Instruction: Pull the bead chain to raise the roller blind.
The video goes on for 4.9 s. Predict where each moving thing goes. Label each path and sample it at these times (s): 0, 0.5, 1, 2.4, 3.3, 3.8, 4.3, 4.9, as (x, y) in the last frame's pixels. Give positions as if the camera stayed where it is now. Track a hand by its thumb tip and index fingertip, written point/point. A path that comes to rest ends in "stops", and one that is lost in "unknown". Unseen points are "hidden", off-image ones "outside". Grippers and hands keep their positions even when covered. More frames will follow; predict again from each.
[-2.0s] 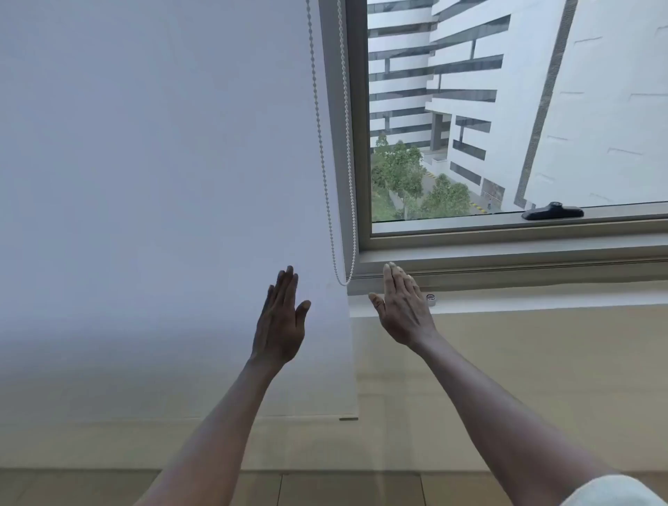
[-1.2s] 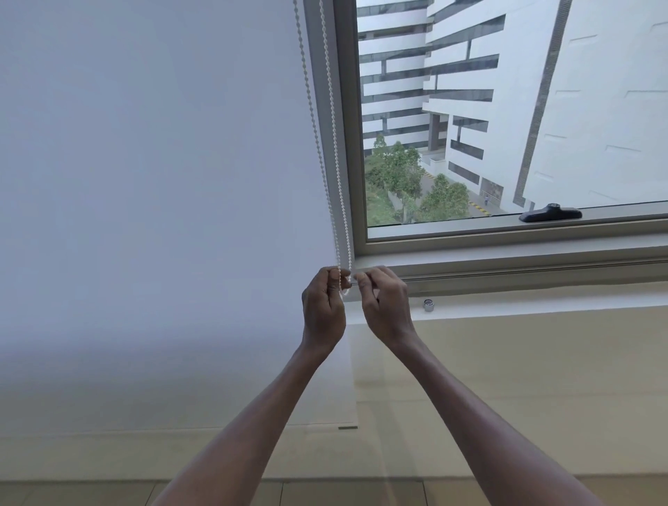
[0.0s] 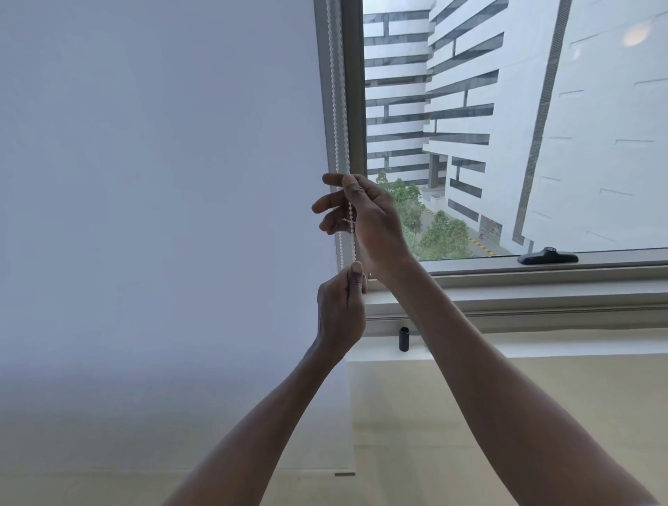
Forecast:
white bead chain: (345, 157) (347, 158) (341, 168) (343, 90) (328, 115) (316, 117) (336, 85) (330, 151)
white roller blind: (167, 235) (167, 235) (168, 224) (167, 209) (162, 207) (160, 202) (144, 195) (130, 188)
left hand: (351, 265)/(358, 294) (351, 269)/(366, 289) (299, 120)/(357, 140) (331, 200)/(335, 237) (306, 99)/(310, 153) (305, 138)/(324, 186) (321, 196)/(322, 242) (265, 91)/(350, 118)
right hand: (348, 182)/(324, 184) (347, 178)/(337, 196) (340, 208)/(335, 231) (336, 106)/(312, 124) (337, 203)/(345, 229) (341, 166)/(313, 174) (319, 100)/(292, 115) (324, 188)/(319, 222)

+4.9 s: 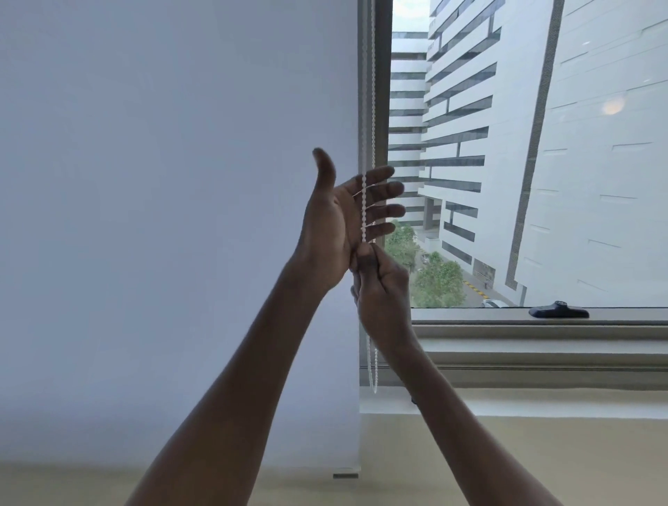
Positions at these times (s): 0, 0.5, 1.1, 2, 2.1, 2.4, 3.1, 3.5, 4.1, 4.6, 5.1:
white bead chain: (363, 203) (348, 140) (377, 115) (366, 165) (363, 145) (355, 164) (381, 147) (373, 210) (372, 174) (376, 214) (376, 164)
white roller blind: (179, 234) (187, 232) (187, 224) (191, 211) (194, 212) (199, 210) (201, 206) (202, 192) (210, 198) (216, 187) (212, 191)
left hand: (318, 152)/(394, 179) (346, 155)/(341, 203) (367, 227)/(374, 272) (348, 143)/(365, 190) (354, 151)/(355, 196) (350, 183)/(361, 229) (369, 248)/(377, 283) (338, 170)/(404, 191) (363, 179)/(364, 225) (378, 254)/(388, 301) (366, 261)/(373, 300)
right hand: (363, 242)/(357, 274) (360, 254)/(362, 280) (376, 130)/(357, 145) (366, 239)/(370, 270) (366, 240)/(372, 270) (374, 249)/(362, 252) (382, 162)/(373, 188) (372, 245)/(369, 278) (362, 273)/(361, 295) (377, 189)/(349, 202) (379, 178)/(367, 202)

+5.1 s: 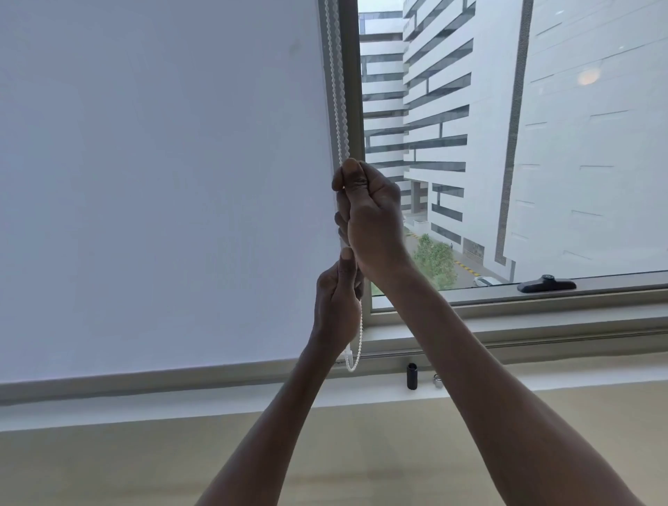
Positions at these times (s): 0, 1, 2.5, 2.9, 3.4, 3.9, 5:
white bead chain: (345, 148) (317, 136) (340, 158) (328, 123) (316, 133) (349, 164) (341, 154)
white roller blind: (167, 190) (162, 175) (161, 143) (158, 141) (146, 140) (142, 120) (158, 103)
left hand: (345, 252)/(355, 292) (315, 152)/(336, 177) (314, 135)/(356, 170) (328, 140)/(333, 189) (317, 153)/(332, 192) (353, 246)/(363, 288) (314, 122)/(358, 157)
right hand: (350, 164)/(338, 190) (350, 237)/(339, 257) (349, 231)/(353, 257) (343, 230)/(347, 261) (364, 214)/(341, 228) (351, 155)/(323, 167) (343, 237)/(337, 264)

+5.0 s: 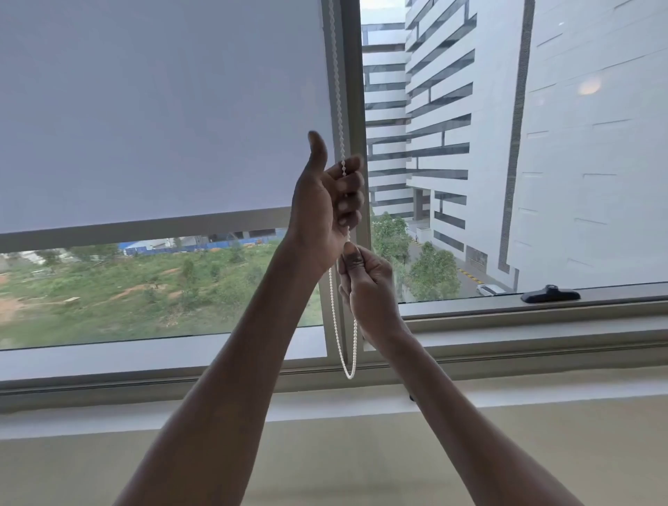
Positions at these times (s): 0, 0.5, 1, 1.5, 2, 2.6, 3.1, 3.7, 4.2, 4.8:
white bead chain: (343, 167) (320, 142) (347, 206) (343, 154) (343, 205) (332, 150) (333, 199) (342, 158) (346, 191) (327, 149)
white roller blind: (165, 118) (171, 124) (163, 103) (166, 111) (169, 88) (175, 90) (166, 72) (153, 57) (144, 34) (137, 21)
left hand: (317, 136)/(360, 170) (318, 154)/(333, 191) (350, 247)/(357, 286) (341, 248)/(346, 282) (310, 176)/(367, 194) (328, 160)/(347, 188) (335, 225)/(348, 263) (342, 259)/(348, 293) (307, 201)/(364, 216) (323, 162)/(346, 184)
right hand: (346, 248)/(339, 275) (358, 240)/(339, 251) (343, 176)/(313, 191) (342, 171)/(329, 189) (346, 243)/(341, 267) (344, 244)/(344, 267) (358, 189)/(329, 200) (347, 171)/(325, 188) (348, 226)/(339, 255) (341, 253)/(338, 283)

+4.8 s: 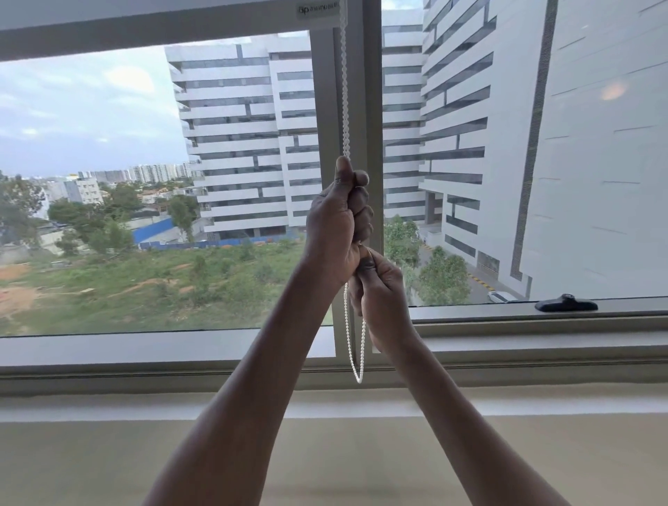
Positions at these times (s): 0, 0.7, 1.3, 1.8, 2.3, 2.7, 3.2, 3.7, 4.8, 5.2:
white bead chain: (347, 149) (358, 182) (367, 148) (356, 195) (341, 153) (339, 174) (358, 165) (370, 161) (334, 172) (362, 206)
white roller blind: (169, 21) (161, 3) hidden hidden hidden hidden hidden hidden hidden hidden
left hand: (342, 162)/(365, 184) (357, 209)/(372, 244) (363, 256)/(369, 285) (324, 157)/(388, 177) (339, 167)/(363, 184) (335, 189)/(349, 213) (356, 249)/(364, 286) (342, 228)/(378, 267) (330, 184)/(343, 217) (365, 256)/(376, 292)
right hand: (356, 253)/(353, 283) (374, 123)/(335, 141) (367, 161)/(357, 193) (355, 256)/(350, 286) (351, 262)/(349, 287) (366, 218)/(342, 218) (360, 171)/(335, 191) (371, 174)/(362, 202) (345, 271)/(340, 281) (359, 175)/(329, 188)

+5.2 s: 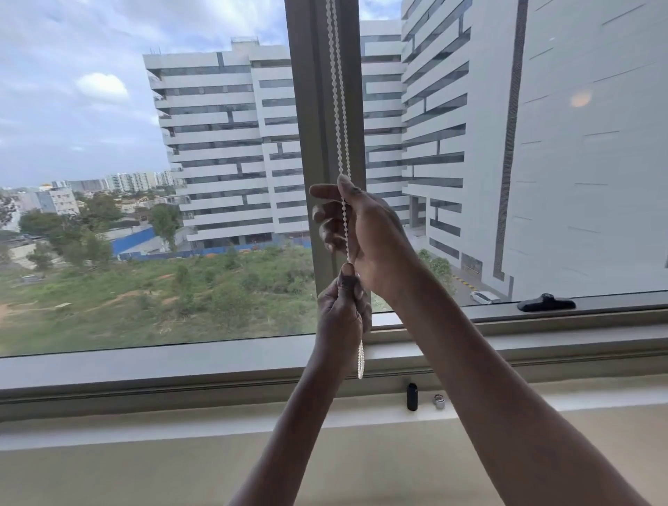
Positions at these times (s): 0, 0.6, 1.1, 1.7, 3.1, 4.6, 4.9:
white bead chain: (344, 214) (347, 172) (333, 207) (316, 155) (345, 200) (347, 151) (349, 147)
left hand: (349, 264)/(361, 299) (346, 267)/(358, 301) (285, 160)/(363, 176) (314, 167)/(334, 185) (296, 167)/(350, 178) (353, 253)/(356, 287) (353, 249)/(362, 287)
right hand: (340, 184)/(311, 197) (348, 184)/(337, 209) (336, 261)/(331, 291) (335, 269)/(329, 296) (346, 228)/(335, 260) (353, 163)/(327, 180) (354, 165)/(343, 192)

